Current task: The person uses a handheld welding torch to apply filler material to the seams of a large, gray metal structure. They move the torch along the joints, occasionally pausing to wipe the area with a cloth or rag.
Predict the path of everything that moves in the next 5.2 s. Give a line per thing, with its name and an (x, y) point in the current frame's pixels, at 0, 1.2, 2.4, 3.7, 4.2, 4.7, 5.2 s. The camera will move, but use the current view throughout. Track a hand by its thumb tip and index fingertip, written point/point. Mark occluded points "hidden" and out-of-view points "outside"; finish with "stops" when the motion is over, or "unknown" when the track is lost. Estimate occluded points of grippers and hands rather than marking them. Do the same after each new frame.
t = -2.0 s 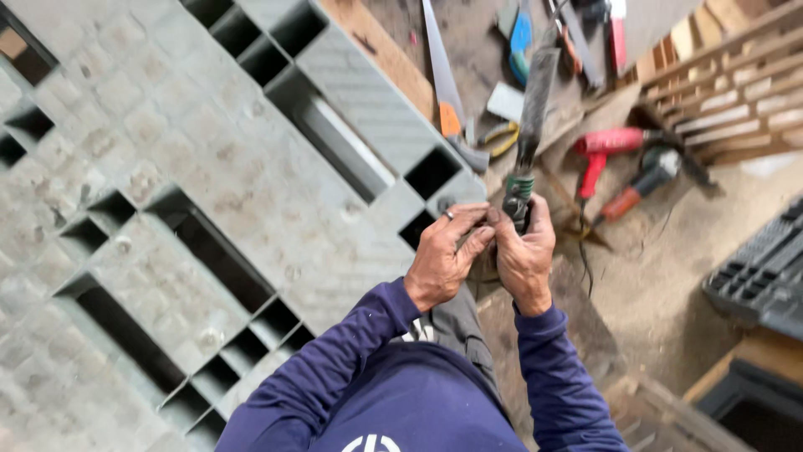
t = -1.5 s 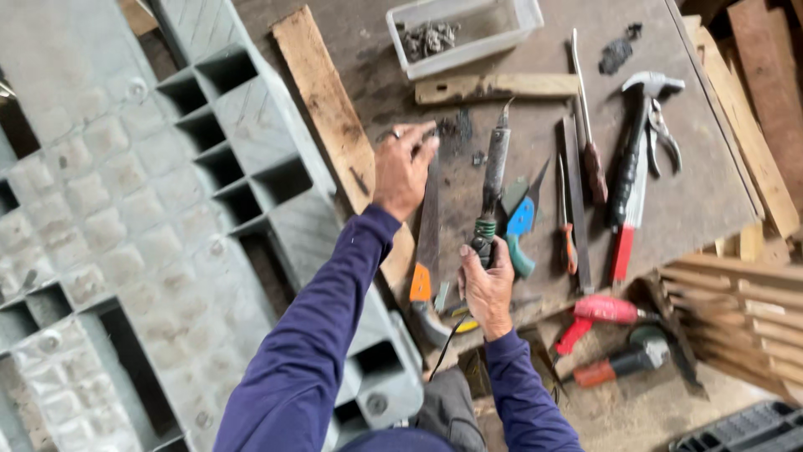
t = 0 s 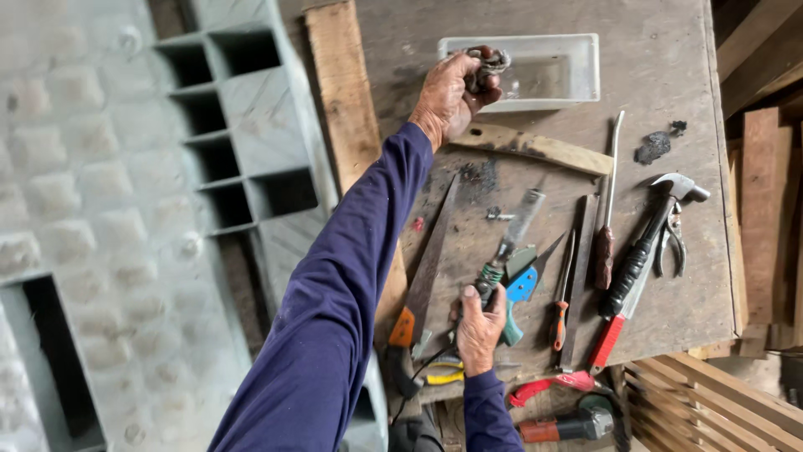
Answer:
soldering iron with green and black handle: (498, 260) (225, 358) (200, 376) (196, 365) (176, 402) outside outside
crumpled gray piece of filler material: (487, 67) (50, 441) (79, 414) (11, 421) outside (63, 391) (69, 390)
left hand: (474, 65)/(487, 58) (108, 424)/(90, 403) (111, 405)/(106, 395) (59, 403)/(55, 389) (52, 391)/(58, 371) (88, 377)/(92, 372) (99, 368)/(110, 358)
right hand: (471, 288)/(478, 289) (226, 401)/(240, 377) (189, 406)/(205, 389) (189, 397)/(199, 380) (171, 441)/(184, 412) outside outside

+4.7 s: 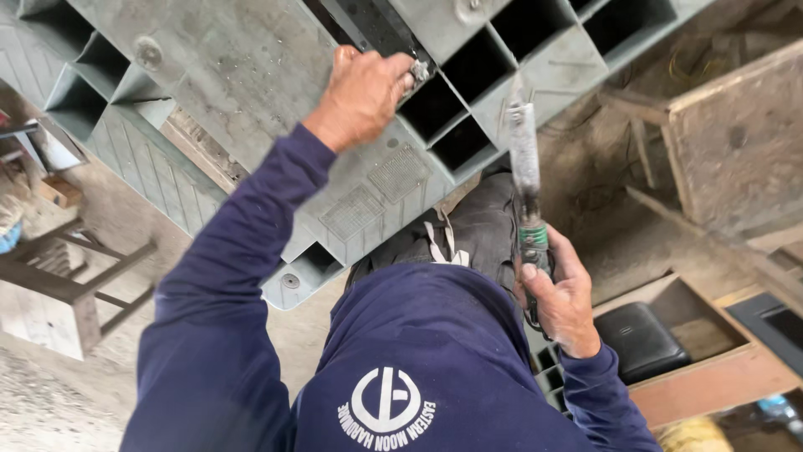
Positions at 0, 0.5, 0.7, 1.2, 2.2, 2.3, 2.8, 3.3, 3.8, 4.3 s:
soldering iron with green and black handle: (531, 216) (433, 211) (425, 199) (430, 193) (438, 194) (440, 192) (424, 198) (422, 193) (435, 191) (445, 205)
crumpled gray piece of filler material: (419, 70) (426, 64) (427, 67) (426, 64) (426, 67) (426, 66) (429, 68) (427, 63) (427, 65) (431, 58)
left hand: (410, 81)/(407, 81) (421, 61)/(421, 53) (424, 63)/(421, 61) (424, 66)/(424, 57) (422, 67)/(425, 55) (423, 68)/(426, 56) (423, 70)/(427, 57) (423, 66)/(427, 51) (424, 65)/(425, 50) (428, 58)/(430, 43)
right hand: (526, 267)/(533, 222) (445, 253)/(427, 241) (434, 239)/(413, 227) (443, 233)/(416, 209) (461, 235)/(421, 207) (463, 235)/(423, 208) (436, 239)/(417, 244) (438, 236)/(410, 214) (455, 234)/(419, 204) (451, 258)/(444, 227)

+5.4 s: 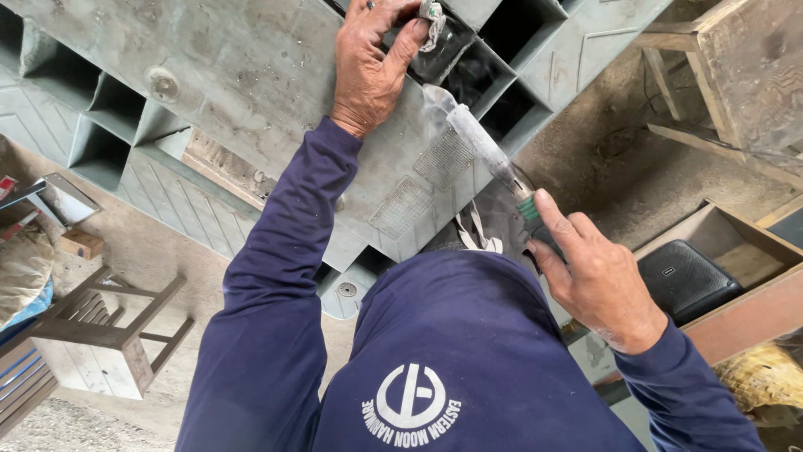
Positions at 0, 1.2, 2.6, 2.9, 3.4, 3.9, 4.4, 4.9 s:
soldering iron with green and black handle: (521, 190) (579, 144) (548, 80) (448, 140) (430, 144) (452, 109) (520, 95) (474, 82)
crumpled gray piece of filler material: (430, 23) (357, 57) (320, 74) (306, 77) (332, 111) (408, 129) (403, 141) (423, 134)
left hand: (426, 24)/(424, 5) (351, 61)/(344, 41) (319, 83)/(306, 66) (305, 85)/(297, 70) (336, 121)/(325, 109) (395, 136)/(395, 134) (395, 153)/(392, 144) (417, 142)/(400, 129)
right hand: (531, 250)/(540, 189) (608, 201)/(608, 137) (640, 101)/(607, 95) (550, 183)/(486, 176) (495, 236)/(445, 198) (554, 199)/(537, 119) outside/(644, 67) (746, 69)/(604, 21)

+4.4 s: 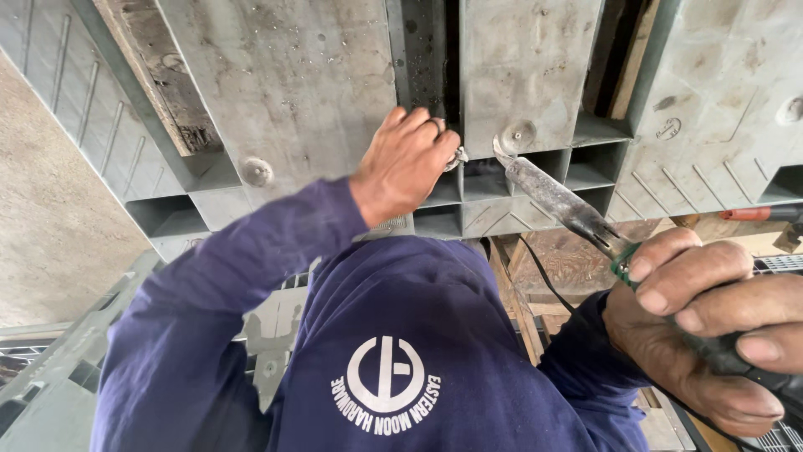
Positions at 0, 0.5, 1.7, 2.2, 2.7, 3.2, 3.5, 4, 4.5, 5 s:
soldering iron with green and black handle: (615, 247) (619, 218) (448, 67) (440, 57) (444, 57) (444, 60) (434, 58) (448, 66) (463, 71) (468, 70)
crumpled gray piece of filler material: (457, 157) (460, 162) (408, 44) (408, 43) (410, 42) (413, 43) (415, 42) stops
left hand: (441, 156)/(446, 148) (449, 162)/(448, 139) (412, 56)/(403, 25) (414, 52)/(404, 21) (416, 53)/(405, 21) (421, 53)/(411, 22) stops
right hand: (773, 435)/(711, 318) (790, 383)/(751, 293) (461, 17)/(480, 20) outside/(474, 4) outside/(484, 2) (451, 3)/(481, 7) (430, 2)/(467, 4) (459, 10)/(492, 15) (486, 14)/(512, 13) (493, 18)/(518, 14)

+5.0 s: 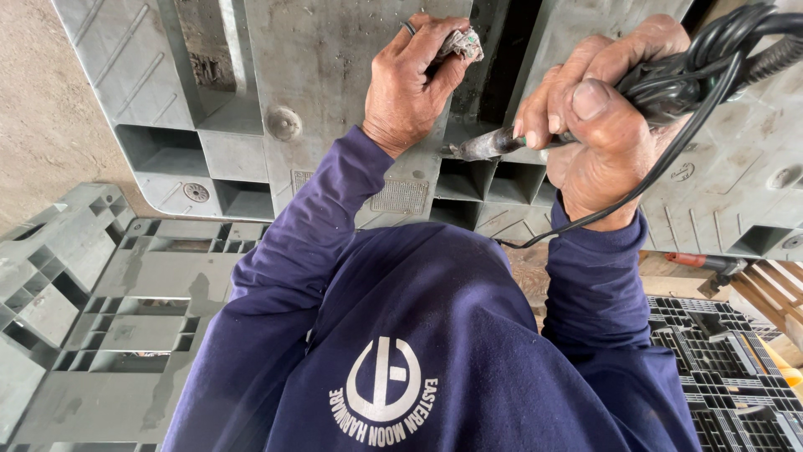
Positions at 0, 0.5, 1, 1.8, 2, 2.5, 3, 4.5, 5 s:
soldering iron with green and black handle: (540, 132) (543, 132) (524, 134) (555, 143) (552, 144) (549, 137) (527, 141) (564, 166) (555, 158)
right hand: (587, 93)/(608, 86) (582, 95)/(611, 86) (562, 98)/(591, 93) (597, 118)/(622, 108) (607, 113)/(626, 107) (584, 108)/(608, 98) (562, 118)/(589, 109) (590, 146)/(623, 134) (564, 134)/(598, 129)

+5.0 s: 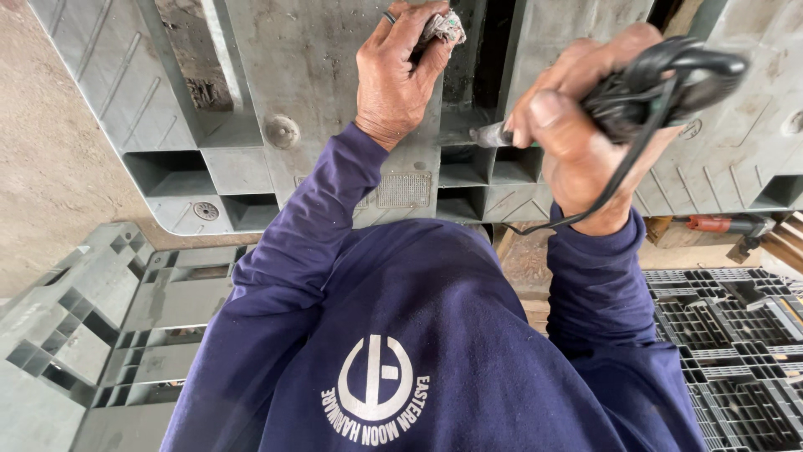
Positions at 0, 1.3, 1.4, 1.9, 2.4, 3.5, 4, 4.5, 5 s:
soldering iron with green and black handle: (532, 126) (663, 326) (665, 335) (683, 346) (683, 347) (635, 288) (609, 268) (613, 256) (554, 263)
crumpled gray piece of filler material: (444, 28) (530, 139) (540, 152) (588, 140) (587, 126) hidden hidden (555, 274) hidden
left hand: (450, 38)/(443, 2) (525, 147)/(528, 132) (550, 144)/(553, 131) (586, 154)/(580, 141) (577, 140)/(592, 117) (577, 294)/(570, 303) (576, 318)/(563, 304) (563, 296)/(572, 271) (597, 111)/(606, 106)
right hand: (538, 99)/(574, 95) outside/(724, 404) outside/(718, 409) (714, 446)/(721, 409) (712, 443)/(721, 409) (535, 346)/(586, 355) (543, 328)/(632, 328) (593, 294)/(578, 248) (522, 296)/(550, 279)

